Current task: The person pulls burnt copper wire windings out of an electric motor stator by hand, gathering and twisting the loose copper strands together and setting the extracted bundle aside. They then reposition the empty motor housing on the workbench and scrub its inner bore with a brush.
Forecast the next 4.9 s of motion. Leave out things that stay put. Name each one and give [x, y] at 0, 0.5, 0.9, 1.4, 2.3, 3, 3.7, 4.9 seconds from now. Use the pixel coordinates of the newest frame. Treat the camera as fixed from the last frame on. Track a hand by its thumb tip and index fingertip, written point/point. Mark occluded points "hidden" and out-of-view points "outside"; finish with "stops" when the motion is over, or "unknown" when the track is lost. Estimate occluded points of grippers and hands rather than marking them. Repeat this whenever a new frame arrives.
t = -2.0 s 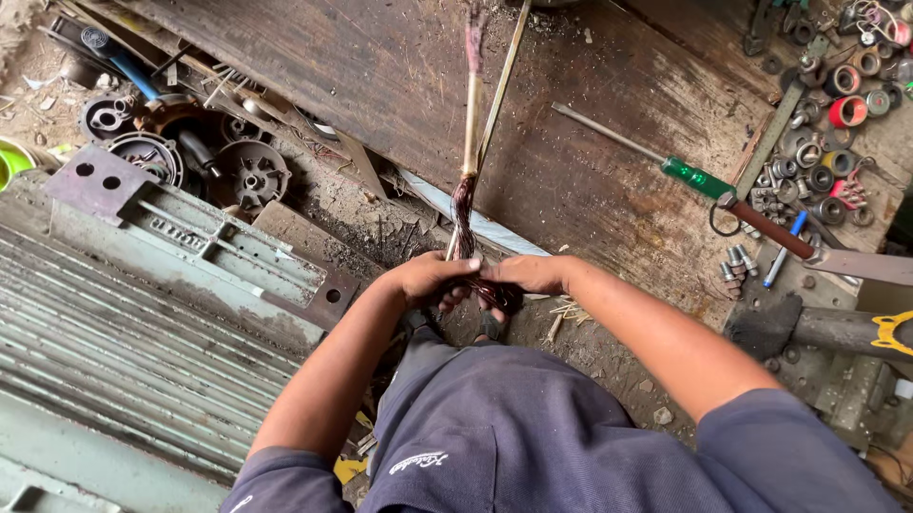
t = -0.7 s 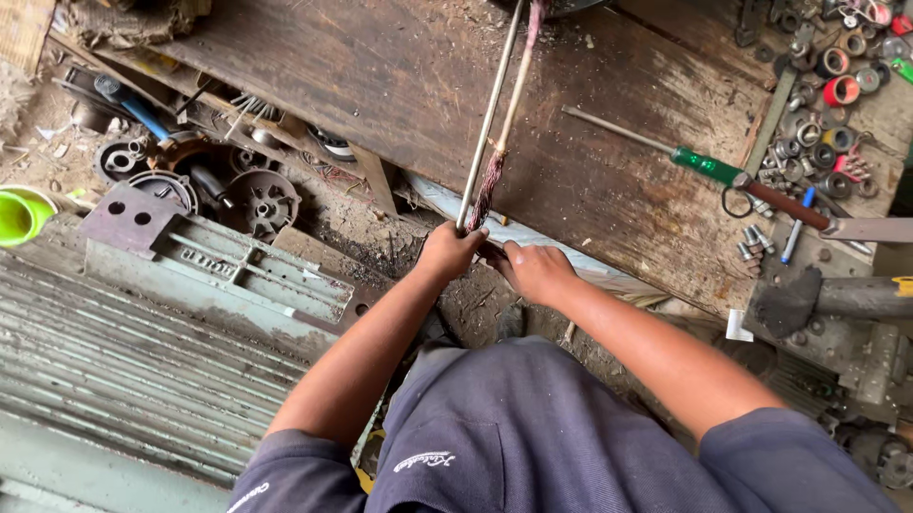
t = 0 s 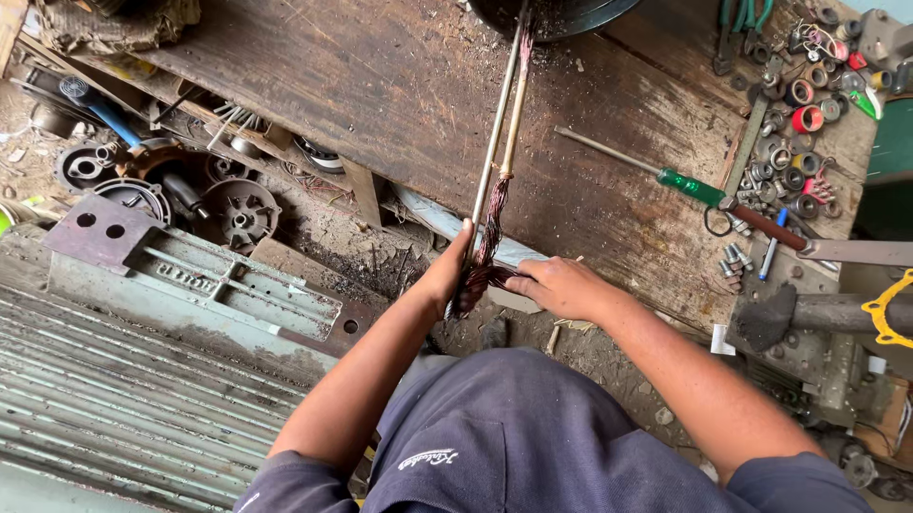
copper wire bundle: [488, 245] [486, 232] [498, 237] [496, 237] [556, 251] [633, 244] [603, 260] [503, 273]
forked metal rod: [495, 135] [494, 126] [504, 122] [503, 136] [545, 146] [606, 100] [644, 108] [559, 147]
cream insulation paper sleeve: [514, 125] [519, 120] [537, 128] [535, 147] [574, 161] [599, 144] [521, 169] hidden
left hand: [466, 221]/[470, 279] [472, 221]/[472, 265] [489, 227]/[492, 264] [484, 228]/[496, 260] [520, 296]/[536, 234] [611, 277]/[620, 201] [623, 297]/[590, 250] [502, 275]/[475, 306]
right hand: [511, 283]/[528, 284] [498, 292]/[517, 283] [515, 303]/[538, 281] [487, 289]/[489, 277] [574, 288]/[543, 292] [680, 242]/[629, 275] [660, 260]/[624, 272] [537, 278]/[557, 270]

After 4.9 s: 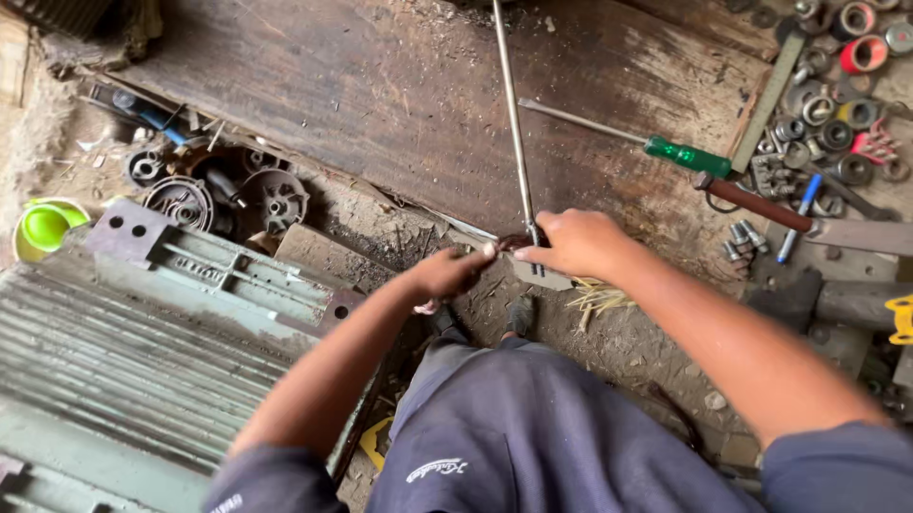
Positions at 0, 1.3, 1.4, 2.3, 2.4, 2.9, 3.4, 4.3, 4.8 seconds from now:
copper wire bundle: [492, 251] [482, 313] [457, 305] [372, 368] [398, 363] [416, 327] [406, 303] [415, 285] [394, 286]
forked metal rod: [514, 114] [526, 90] [522, 67] stops
green-handled screwdriver: [645, 141] [645, 141] [645, 141] [645, 141] [645, 141] [645, 141] [636, 169] [691, 241] [493, 251]
left hand: [492, 253]/[470, 285] [462, 349]/[460, 353] [438, 349]/[440, 350] [361, 395]/[364, 382] [420, 454]/[393, 444] [413, 364]/[415, 369] [388, 330]/[399, 336] [407, 309]/[411, 319] [391, 293]/[399, 312]
right hand: [522, 257]/[552, 246] [526, 166]/[545, 131] [532, 180]/[553, 146] [518, 331]/[520, 319] [545, 319]/[540, 313] [510, 232]/[509, 231] [628, 184]/[653, 167] [606, 279]/[606, 262] [506, 267]/[521, 255]

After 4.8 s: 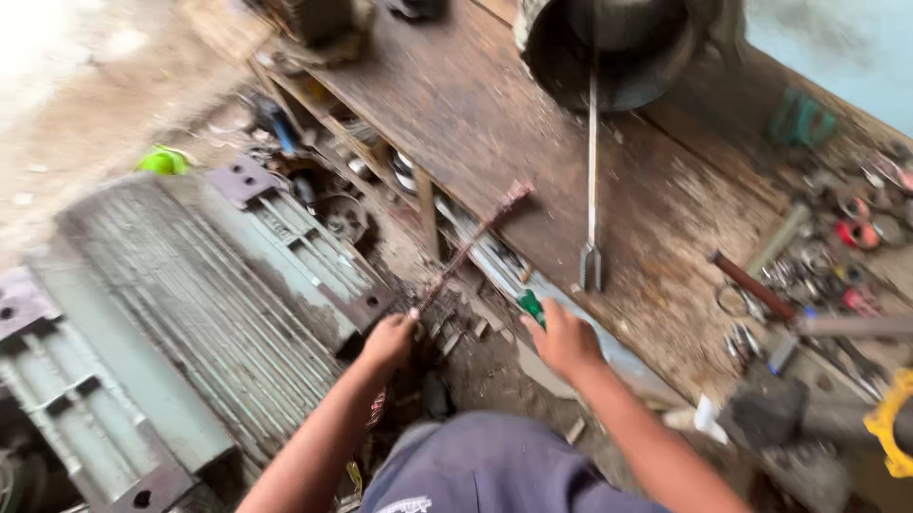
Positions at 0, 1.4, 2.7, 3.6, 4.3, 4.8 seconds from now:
copper wire bundle: [425, 302] [426, 305] [408, 307] [433, 329] [496, 433] [504, 461]
green-handled screwdriver: [522, 296] [649, 277] [636, 230] stops
cream insulation paper sleeve: hidden hidden [440, 282] [478, 292] [541, 408] [539, 431]
left hand: [421, 306]/[419, 328] [411, 314]/[412, 338] [425, 300]/[427, 329] [435, 322]/[429, 359] [501, 410]/[491, 459] [504, 449]/[490, 485]
right hand: [527, 317]/[542, 313] [642, 311]/[668, 290] [443, 299]/[437, 264] [479, 303]/[486, 295] [555, 410]/[549, 395] [555, 436]/[556, 431]

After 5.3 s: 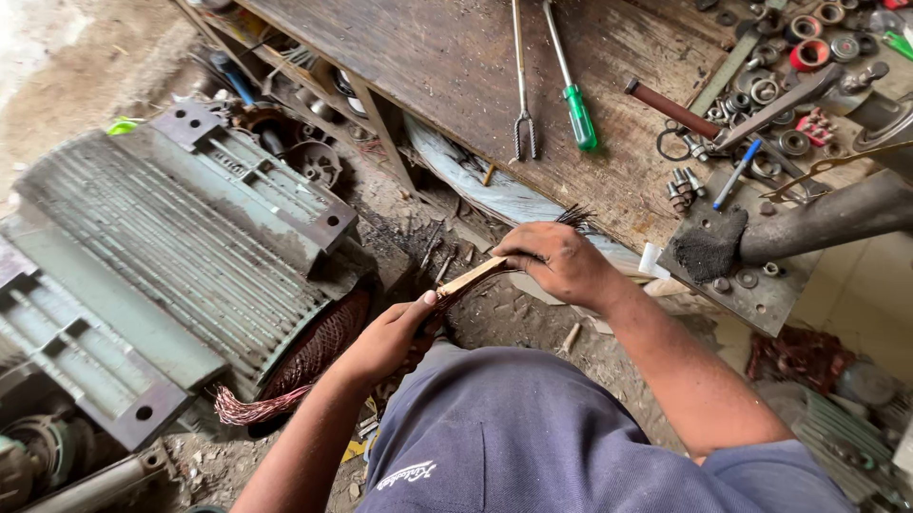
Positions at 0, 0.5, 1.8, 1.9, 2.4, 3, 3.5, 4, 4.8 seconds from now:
copper wire bundle: [428, 306] [394, 273] [374, 192] [377, 194] [388, 210] [394, 212] [393, 213] [394, 215] [386, 210]
cream insulation paper sleeve: [474, 275] [474, 277] [461, 205] [458, 207] [455, 224] [458, 230] [456, 239] [461, 231] [463, 222]
left hand: [431, 294]/[430, 337] [403, 270]/[394, 285] [381, 215]/[358, 210] [383, 218]/[367, 211] [390, 230]/[378, 223] [393, 233]/[373, 232] [391, 236]/[370, 233] [391, 235]/[372, 235] [386, 224]/[367, 225]
right hand: [508, 262]/[499, 255] [470, 234]/[466, 228] [414, 172]/[421, 144] [417, 165]/[417, 150] [423, 169]/[428, 160] [432, 176]/[437, 173] [439, 175]/[447, 168] [439, 173]/[452, 179] [410, 197]/[417, 191]

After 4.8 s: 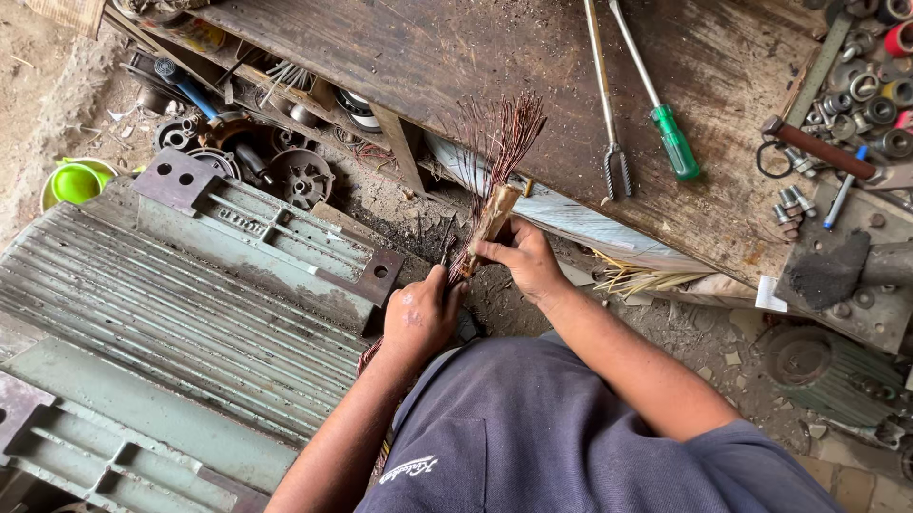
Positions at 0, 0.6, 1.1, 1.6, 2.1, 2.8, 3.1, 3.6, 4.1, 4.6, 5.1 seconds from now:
copper wire bundle: [458, 265] [455, 265] [459, 265] [446, 269] [442, 299] [517, 407] [521, 423] [516, 383] [522, 270] [501, 221] [547, 152]
cream insulation paper sleeve: [491, 225] [495, 229] [495, 231] [503, 245] [497, 299] stops
left hand: [466, 284]/[441, 287] [460, 281]/[439, 283] [458, 283]/[440, 287] [449, 294]/[434, 293] [449, 325]/[429, 316] [550, 425]/[514, 410] [548, 447]/[493, 388] [487, 422]/[443, 398] [425, 385]/[469, 404] [420, 323]/[446, 262] [528, 192]/[507, 184]
right hand: [480, 246]/[484, 235] [481, 240]/[482, 235] [484, 242]/[483, 231] [520, 271]/[530, 239] [506, 280]/[520, 266] [585, 366]/[578, 335] [578, 340]/[602, 316] [627, 295]/[635, 269] [707, 205]/[701, 180] [648, 193]/[651, 191] [619, 203]/[639, 185]

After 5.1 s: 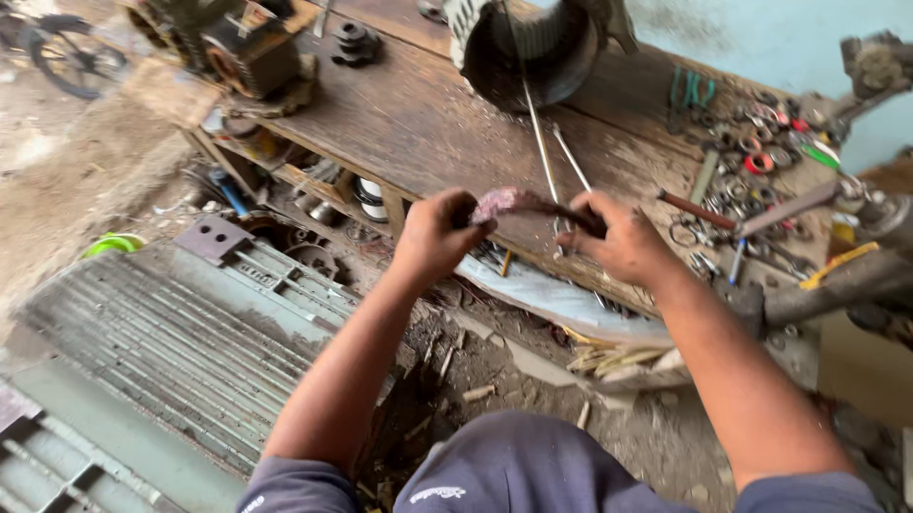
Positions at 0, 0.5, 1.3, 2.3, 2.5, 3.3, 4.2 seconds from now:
copper wire bundle: [506, 202] [515, 222] [513, 224] [544, 242] [552, 240] [525, 239] [514, 244]
left hand: [494, 229]/[479, 224] [509, 171]/[502, 161] [459, 234]/[484, 258] [523, 256]/[546, 280] [543, 263]/[559, 265] [513, 254]/[538, 259] [519, 276]/[537, 284]
right hand: [559, 239]/[574, 230] [515, 239]/[515, 233] [545, 233]/[540, 227] [553, 248]/[563, 231] [562, 244]/[572, 226] [544, 253]/[553, 233] [497, 339]/[534, 268]

